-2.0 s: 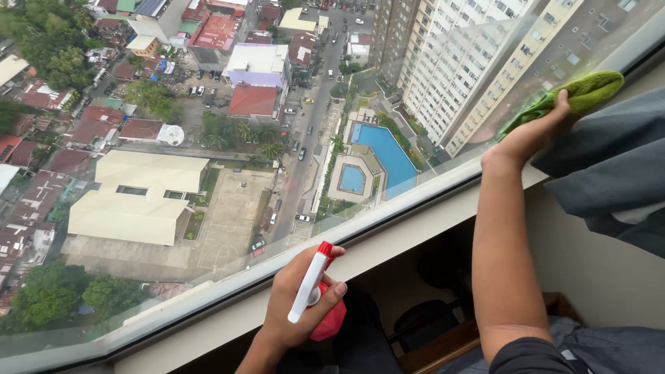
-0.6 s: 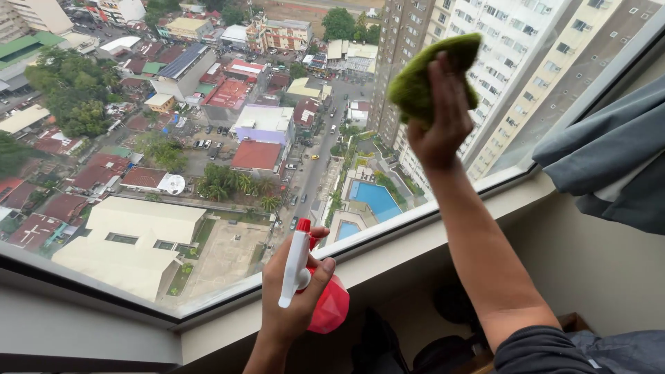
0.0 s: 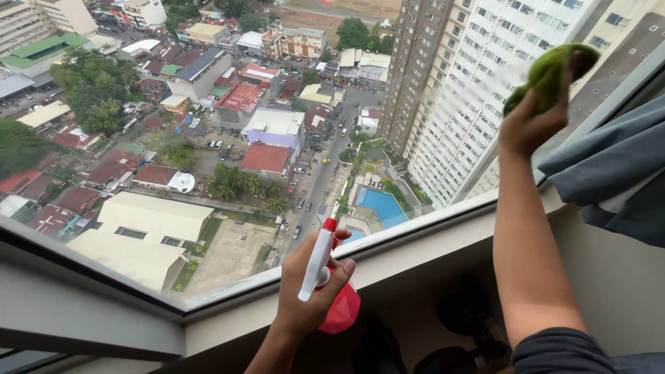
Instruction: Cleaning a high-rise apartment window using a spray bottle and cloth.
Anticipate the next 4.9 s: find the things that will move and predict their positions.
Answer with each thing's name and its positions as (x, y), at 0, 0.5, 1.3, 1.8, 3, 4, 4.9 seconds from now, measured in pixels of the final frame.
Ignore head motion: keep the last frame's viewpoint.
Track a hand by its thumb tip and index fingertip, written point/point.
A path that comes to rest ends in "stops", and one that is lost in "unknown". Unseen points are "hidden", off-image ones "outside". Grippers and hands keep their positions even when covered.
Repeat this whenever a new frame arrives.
red spray bottle with white nozzle: (331, 288) (327, 303) (287, 303) (323, 286) (346, 275) (339, 282) (222, 304)
green microfiber cloth: (553, 75) (433, 123) (304, 176) (618, 69) (447, 125) (487, 74) (254, 122)
left hand: (351, 263)/(343, 233) (347, 279)/(342, 249) (300, 279)/(290, 248) (340, 266)/(331, 235) (370, 264)/(374, 237) (359, 271)/(359, 241) (237, 290)/(238, 259)
right hand: (539, 85)/(565, 65) (408, 152)/(424, 120) (282, 211)/(284, 179) (605, 77)/(652, 72) (416, 150)/(452, 118) (451, 98)/(497, 74) (237, 161)/(248, 124)

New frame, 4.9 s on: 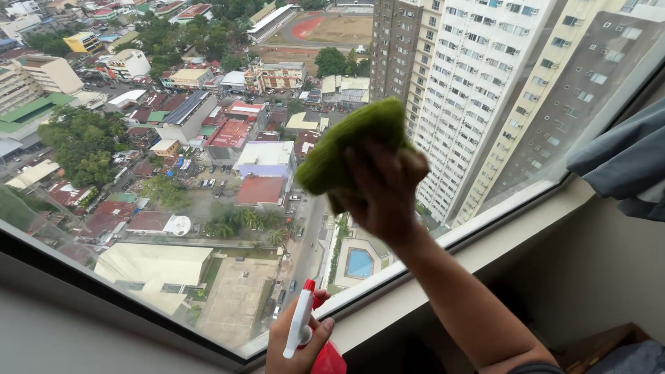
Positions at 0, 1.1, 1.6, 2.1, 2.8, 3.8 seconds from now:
red spray bottle with white nozzle: (315, 340) (357, 318) outside outside outside outside
green microfiber cloth: (353, 148) (369, 153) (108, 247) (102, 270) (153, 200) (194, 325)
left hand: (328, 323)/(320, 290) (381, 278)/(367, 247) outside/(198, 369) outside outside outside
right hand: (334, 189)/(350, 151) (375, 167)/(422, 128) (127, 269)/(100, 238) (117, 300)/(77, 280) (143, 226)/(125, 185) (183, 340)/(181, 311)

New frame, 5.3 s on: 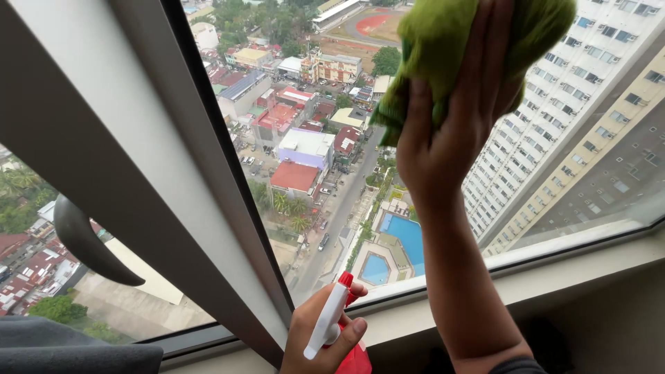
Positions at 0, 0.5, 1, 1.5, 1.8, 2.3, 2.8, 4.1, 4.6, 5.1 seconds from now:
red spray bottle with white nozzle: (341, 335) (391, 320) (444, 307) (465, 300) (438, 321) outside outside hidden outside outside
green microfiber cloth: (473, 52) (558, 63) (584, 133) (575, 194) outside (488, 95) (432, 280) hidden outside outside
left hand: (362, 321)/(360, 292) (412, 306)/(409, 275) (469, 296)/(460, 264) (489, 293)/(482, 266) (464, 317)/(460, 291) outside outside outside outside outside
right hand: (424, 82)/(477, 32) (525, 72)/(585, 33) (555, 137)/(609, 111) (559, 193)/(594, 178) outside (509, 70)/(536, 54) (428, 276)/(445, 272) outside outside outside

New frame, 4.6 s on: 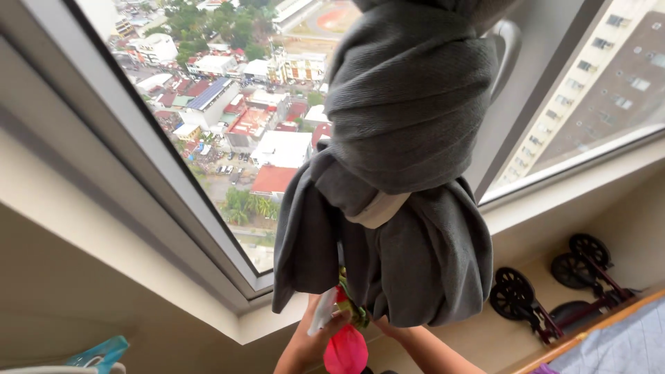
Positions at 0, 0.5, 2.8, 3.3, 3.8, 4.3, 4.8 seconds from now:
red spray bottle with white nozzle: (340, 335) (350, 305) hidden hidden (416, 259) (482, 225) (510, 133)
green microfiber cloth: (353, 301) (373, 282) hidden hidden (441, 254) (471, 191) (486, 111)
knotted gray curtain: (405, 135) (405, 135) hidden hidden (357, 201) (459, 140) (459, 140)
left hand: (346, 307)/(343, 286) (358, 289)/(353, 266) unknown
right hand: (419, 302)/(415, 292) (461, 230)/(459, 220) unknown

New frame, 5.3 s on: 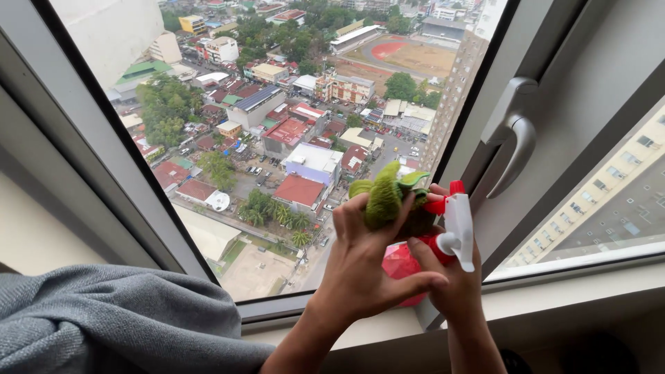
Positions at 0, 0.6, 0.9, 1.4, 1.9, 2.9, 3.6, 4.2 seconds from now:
red spray bottle with white nozzle: (428, 252) (357, 218) (275, 223) (159, 213) (191, 269) (296, 272) (236, 283) (161, 319)
green microfiber cloth: (389, 197) (270, 206) (202, 205) (102, 213) (169, 227) (416, 166) (384, 73) outside
left hand: (439, 276)/(407, 197) (287, 230)/(273, 194) (220, 225)/(207, 195) (129, 236)/(119, 207) (203, 314)/(185, 233) (312, 290)/(308, 220) (249, 303)/(254, 231) (177, 337)/(153, 271)
right hand: (412, 234)/(448, 189) (355, 176)/(372, 151) (258, 194)/(272, 154) (132, 196)/(145, 175) (173, 255)/(195, 220) (409, 188)/(437, 178) (357, 104)/(400, 80) (24, 122)/(12, 82)

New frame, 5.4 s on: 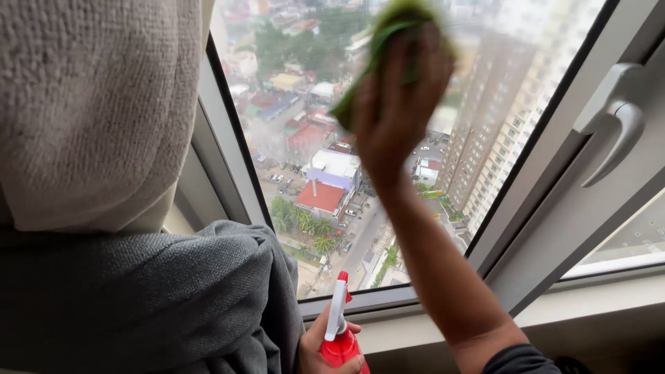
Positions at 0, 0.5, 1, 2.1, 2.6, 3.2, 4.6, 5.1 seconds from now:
red spray bottle with white nozzle: (340, 335) (341, 341) (336, 346) (343, 349) (345, 345) (348, 342) (356, 351) (354, 345)
green microfiber cloth: (395, 57) (512, 120) (459, 164) (271, 218) (255, 182) (246, 161) (334, 78) (278, 61)
left hand: (358, 359)/(341, 302) (355, 358)/(340, 303) (349, 357)/(328, 306) (352, 356)/(333, 307) (355, 358)/(336, 305) (358, 346)/(341, 297) (368, 342)/(345, 308) (363, 341)/(342, 310)
right hand: (365, 91)/(387, 55) (481, 129)/(515, 104) (437, 185)/(452, 170) (287, 238)/(275, 229) (258, 210)/(252, 198) (252, 192)/(243, 179) (340, 78)/(347, 57) (194, 61)/(195, 49)

